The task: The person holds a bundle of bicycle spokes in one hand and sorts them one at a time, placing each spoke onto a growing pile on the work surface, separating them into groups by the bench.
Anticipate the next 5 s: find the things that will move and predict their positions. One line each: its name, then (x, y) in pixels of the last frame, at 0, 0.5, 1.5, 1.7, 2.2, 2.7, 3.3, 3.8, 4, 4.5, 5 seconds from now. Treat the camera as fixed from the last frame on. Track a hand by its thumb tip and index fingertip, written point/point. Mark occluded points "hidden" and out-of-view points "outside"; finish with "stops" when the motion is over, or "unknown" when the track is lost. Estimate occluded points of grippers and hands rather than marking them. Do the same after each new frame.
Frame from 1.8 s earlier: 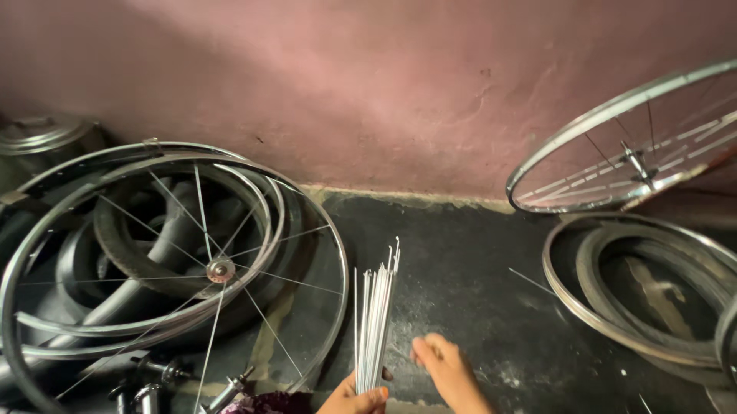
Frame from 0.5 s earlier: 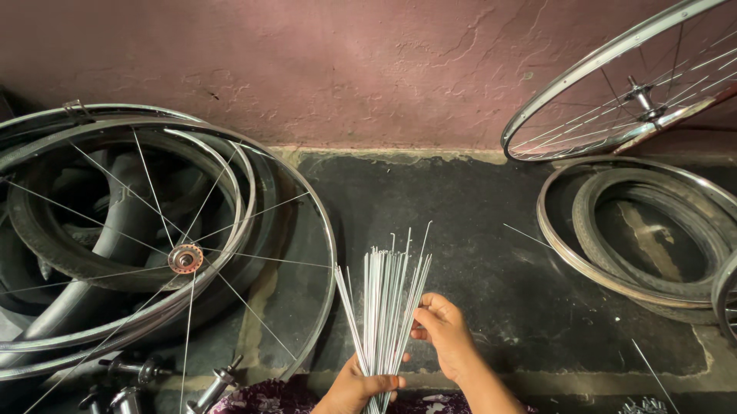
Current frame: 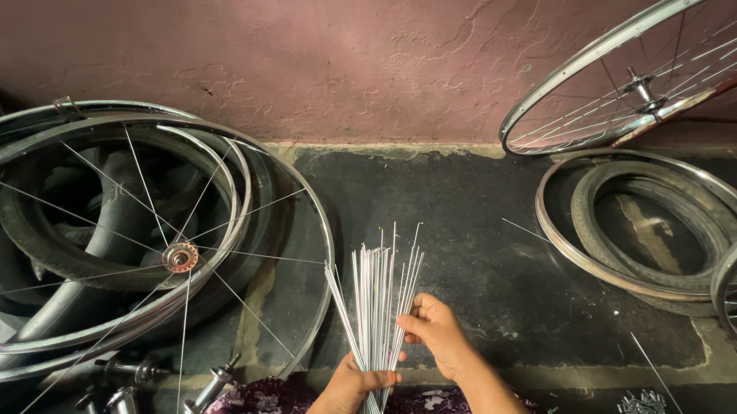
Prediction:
large bundle of silver spokes: (375, 322) (359, 311) (349, 302) (350, 300) (341, 294) (336, 286) (346, 279) stops
small bunch of silver spokes: (405, 305) (388, 283) (367, 268) (364, 264) (365, 255) (423, 249) (408, 240) (375, 199) stops
silver spoke: hidden hidden hidden hidden (363, 242) (358, 233) (365, 224) (382, 196) (426, 160) (366, 197) (366, 197)
left hand: (394, 378)/(395, 348) (378, 354)/(377, 331) (366, 345)/(369, 318) (366, 343)/(368, 319) (361, 327)/(359, 310) (354, 321)/(352, 298) (361, 317)/(360, 294) (363, 315)/(363, 292) stops
right hand: (400, 317)/(399, 311) (392, 303)/(391, 300) (374, 299)/(375, 296) (373, 297)/(375, 295) (385, 284)/(382, 283) (441, 250)/(443, 250) (429, 235)/(437, 229) (427, 218)/(424, 216) (463, 216)/(462, 209) (410, 267)/(405, 261) (374, 256)/(375, 261)

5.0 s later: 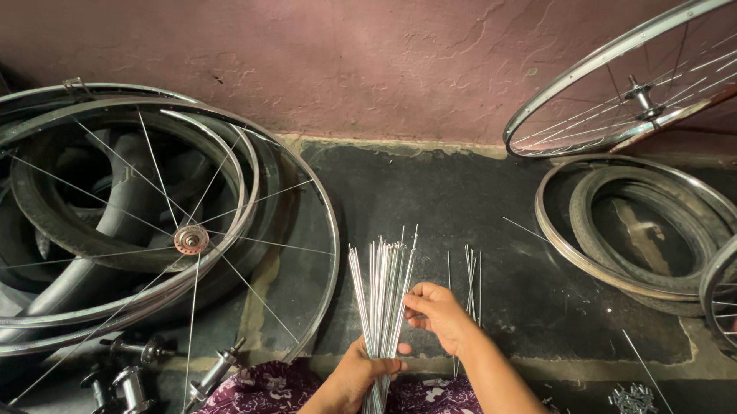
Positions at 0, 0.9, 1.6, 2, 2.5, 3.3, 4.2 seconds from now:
large bundle of silver spokes: (381, 321) (374, 318) (347, 305) (373, 310) (378, 315) (385, 322) (364, 316)
silver spoke: (407, 287) (410, 291) (423, 316) (465, 310) hidden hidden hidden
silver spoke: hidden hidden hidden hidden (406, 290) (423, 308) hidden
left hand: (396, 366)/(397, 334) (391, 358)/(391, 332) (371, 331)/(366, 312) (388, 351)/(390, 331) (393, 355)/(393, 334) (396, 366)/(397, 350) (382, 347)/(382, 334)
right hand: (406, 297)/(407, 302) (407, 294)/(405, 292) (421, 292)/(419, 292) (464, 287)/(468, 290) (413, 279)/(408, 279) (452, 261)/(448, 262) (435, 349)/(428, 342)

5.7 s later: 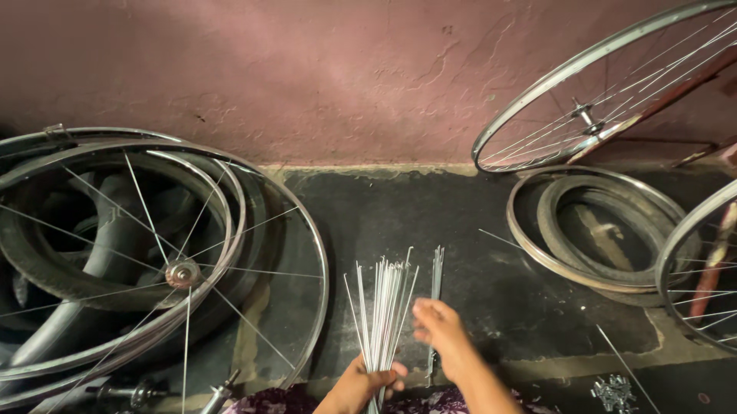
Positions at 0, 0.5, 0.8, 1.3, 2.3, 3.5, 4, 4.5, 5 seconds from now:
large bundle of silver spokes: (381, 334) (383, 329) (381, 323) (373, 331) (374, 332) (376, 334) (370, 339) (363, 341) (360, 343)
few silver spokes: hidden (412, 312) (409, 311) (397, 310) (402, 315) (404, 321) (405, 328) (410, 326) (440, 314)
left hand: (396, 374)/(401, 349) (404, 364)/(407, 333) (406, 352)/(404, 333) (396, 364)/(394, 340) (387, 376)/(394, 346) (401, 361)/(397, 332) (399, 379)/(397, 352) (392, 374)/(390, 353) (386, 375)/(386, 356)
right hand: (413, 307)/(411, 306) (419, 312)/(414, 317) (410, 309)/(414, 317) (409, 316)/(411, 322) (416, 293)/(409, 293) (402, 316)/(400, 319) (404, 317)/(402, 320) (411, 320)/(408, 322) (444, 304)/(434, 299)

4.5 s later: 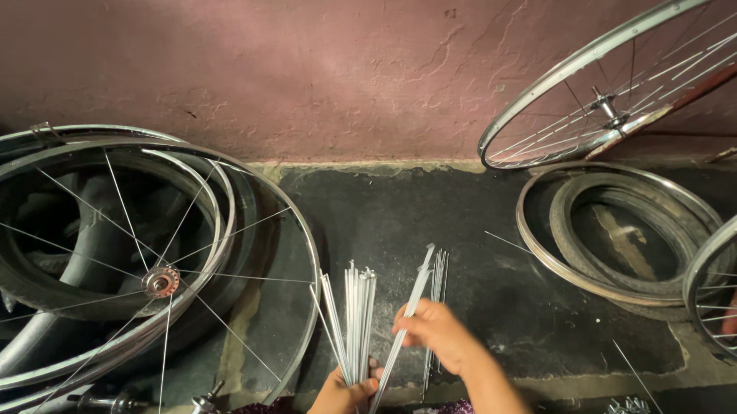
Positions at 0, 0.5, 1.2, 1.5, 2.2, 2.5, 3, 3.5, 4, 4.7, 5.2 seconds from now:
large bundle of silver spokes: (355, 339) (352, 341) (361, 343) (369, 343) (358, 340) (356, 342) (357, 340) (370, 345) (364, 343) (354, 342) (364, 343)
few silver spokes: (404, 324) (437, 312) hidden hidden hidden hidden hidden hidden hidden hidden hidden
silver spoke: hidden hidden hidden hidden (398, 332) (465, 278) (461, 313) hidden hidden hidden hidden
silver spoke: hidden hidden hidden hidden hidden hidden hidden (398, 323) (398, 326) (453, 309) hidden
right hand: (405, 319)/(402, 320) (442, 302)/(431, 297) (390, 331)/(388, 329) (385, 336)/(388, 343) (402, 315)/(401, 322) (463, 278)/(459, 275) (451, 330)/(442, 327) (399, 317)/(400, 322) (402, 314)/(401, 321) (444, 299)/(446, 303) (390, 317)/(389, 318)

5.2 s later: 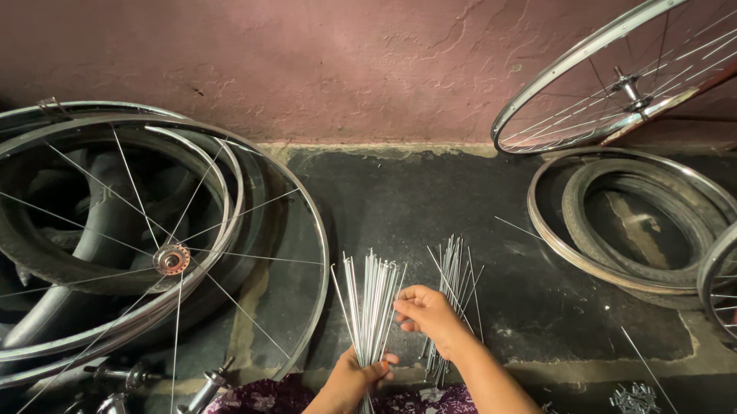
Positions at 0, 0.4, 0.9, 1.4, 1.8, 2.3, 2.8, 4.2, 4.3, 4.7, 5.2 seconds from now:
large bundle of silver spokes: (371, 327) (372, 326) (366, 326) (360, 325) (362, 325) (364, 326) (360, 327) (368, 329) (374, 329) (386, 335) (370, 327)
small bunch of silver spokes: (450, 297) (450, 297) (450, 297) (450, 297) (450, 297) (450, 297) (450, 297) (440, 313) (440, 304) stops
silver spoke: (395, 305) (404, 308) (399, 314) (464, 292) hidden hidden hidden hidden hidden hidden hidden
left hand: (387, 363)/(386, 346) (384, 359)/(385, 346) (378, 354)/(382, 346) (375, 351)/(378, 343) (376, 351)/(379, 345) (378, 353)/(381, 345) (375, 353)/(379, 345) (381, 357)/(387, 345) (384, 359)/(391, 348) (389, 372)/(399, 357) (388, 360)/(391, 352)
right hand: (398, 302)/(397, 302) (402, 301)/(403, 307) (398, 306)/(398, 309) (457, 276)/(468, 267) (453, 287)/(462, 287) (442, 285)/(451, 287) (486, 268)/(481, 257) (434, 305)/(450, 291) (429, 298)/(435, 292) (419, 299)/(422, 305) (418, 294)/(423, 300)

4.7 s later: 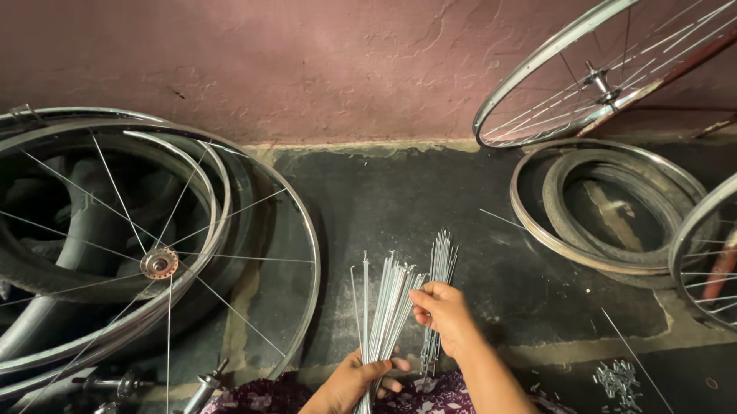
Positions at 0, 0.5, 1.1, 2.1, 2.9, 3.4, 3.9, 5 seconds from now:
large bundle of silver spokes: (381, 329) (365, 321) (350, 321) (357, 322) (355, 319) (361, 321) (351, 321) (345, 323)
silver spoke: hidden (403, 307) (473, 241) hidden hidden hidden hidden hidden
dark spoke: hidden hidden hidden (421, 282) (413, 290) (398, 304) stops
silver spoke: hidden hidden hidden hidden hidden (387, 305) (391, 303) (459, 250)
left hand: (386, 364)/(394, 349) (384, 352)/(387, 345) (368, 344)/(372, 337) (374, 348)/(378, 340) (369, 344)/(374, 339) (377, 349)/(379, 342) (371, 345)/(376, 340) (361, 340)/(363, 329)
right hand: (412, 292)/(415, 297) (410, 287)/(415, 292) (488, 250)/(493, 245) (451, 256)/(447, 259) (433, 269)/(441, 256) (401, 287)/(399, 290) (399, 287)/(401, 291) (452, 265)/(450, 254)

